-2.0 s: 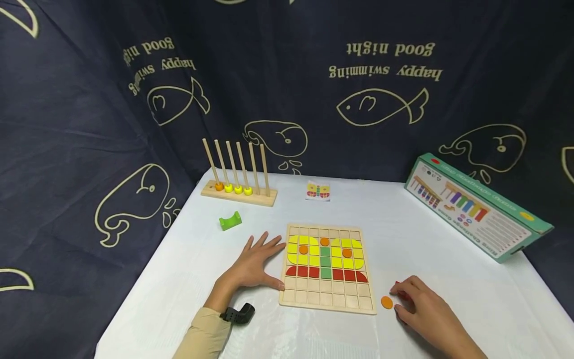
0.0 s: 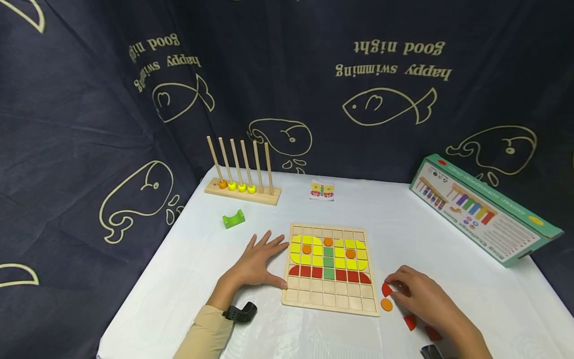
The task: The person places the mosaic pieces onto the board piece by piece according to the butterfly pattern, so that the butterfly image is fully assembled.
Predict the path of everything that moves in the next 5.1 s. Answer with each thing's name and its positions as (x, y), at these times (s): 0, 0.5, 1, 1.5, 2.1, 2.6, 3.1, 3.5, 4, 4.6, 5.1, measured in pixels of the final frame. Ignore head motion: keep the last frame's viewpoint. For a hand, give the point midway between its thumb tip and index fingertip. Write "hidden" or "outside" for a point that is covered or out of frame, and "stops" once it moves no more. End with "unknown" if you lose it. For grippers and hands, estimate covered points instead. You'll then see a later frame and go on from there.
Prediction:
red quarter-circle tile: (387, 290) (381, 289) (383, 288) (370, 282) (323, 276) (296, 282) stops
orange round tile: (387, 305) (387, 305) (387, 305) (387, 305) (387, 305) (387, 305) (387, 305) (386, 304) (386, 302) (386, 299) (356, 287)
right hand: (389, 294) (379, 295) (383, 294) (369, 286) (323, 280) (296, 284) (293, 286) (321, 290) (373, 301) (385, 304) (354, 291)

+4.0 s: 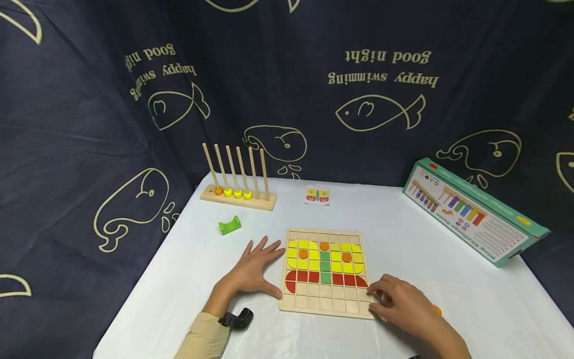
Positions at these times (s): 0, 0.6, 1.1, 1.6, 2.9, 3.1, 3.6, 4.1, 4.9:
orange round tile: (382, 304) (382, 301) (352, 289) (313, 287) (302, 288) stops
red quarter-circle tile: (397, 283) (397, 283) (397, 283) (397, 283) (397, 283) (396, 282) (396, 282) (392, 283) (345, 283)
right hand: (369, 303) (381, 306) (351, 294) (311, 290) (348, 288) (372, 285) (395, 286) (390, 286) (344, 287)

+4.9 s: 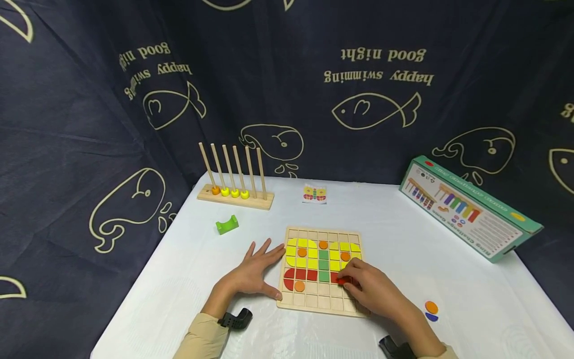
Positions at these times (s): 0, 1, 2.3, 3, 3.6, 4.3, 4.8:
red quarter-circle tile: (342, 281) (310, 287) stops
blue semicircle tile: (431, 317) (431, 317) hidden (427, 313) (377, 295) (326, 287) (323, 286)
right hand: (341, 285) (307, 291) (410, 306) (427, 320) (377, 300) (325, 292) (329, 290)

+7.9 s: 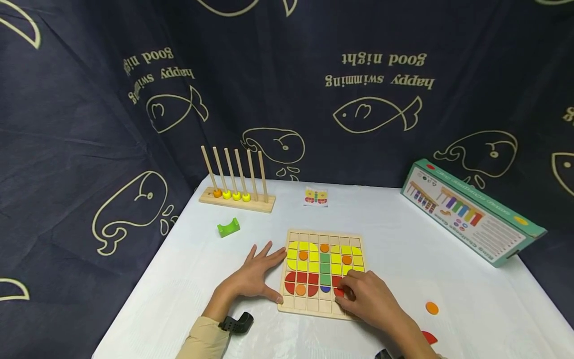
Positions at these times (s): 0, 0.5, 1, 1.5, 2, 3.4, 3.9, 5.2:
orange round tile: (432, 308) (432, 308) (432, 307) (432, 306) (412, 299) (350, 294) stops
red quarter-circle tile: (430, 337) (430, 337) (430, 337) (430, 337) (430, 337) (430, 337) (430, 337) (401, 315)
right hand: (339, 297) (348, 299) (400, 307) (429, 310) (409, 302) (350, 297) (382, 303) (402, 322)

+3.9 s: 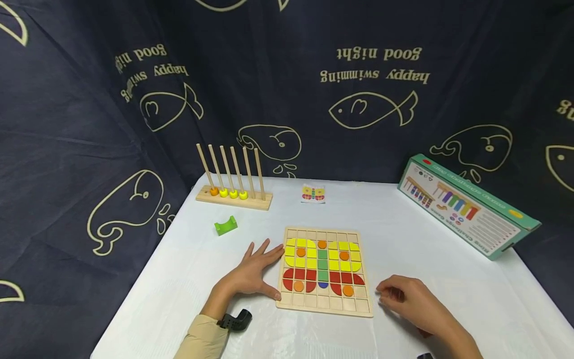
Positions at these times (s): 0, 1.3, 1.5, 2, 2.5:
red quarter-circle tile: (424, 333) (398, 310) (394, 308) (374, 294) (360, 290)
right hand: (379, 299) (399, 317) (395, 314) (377, 300) (362, 294)

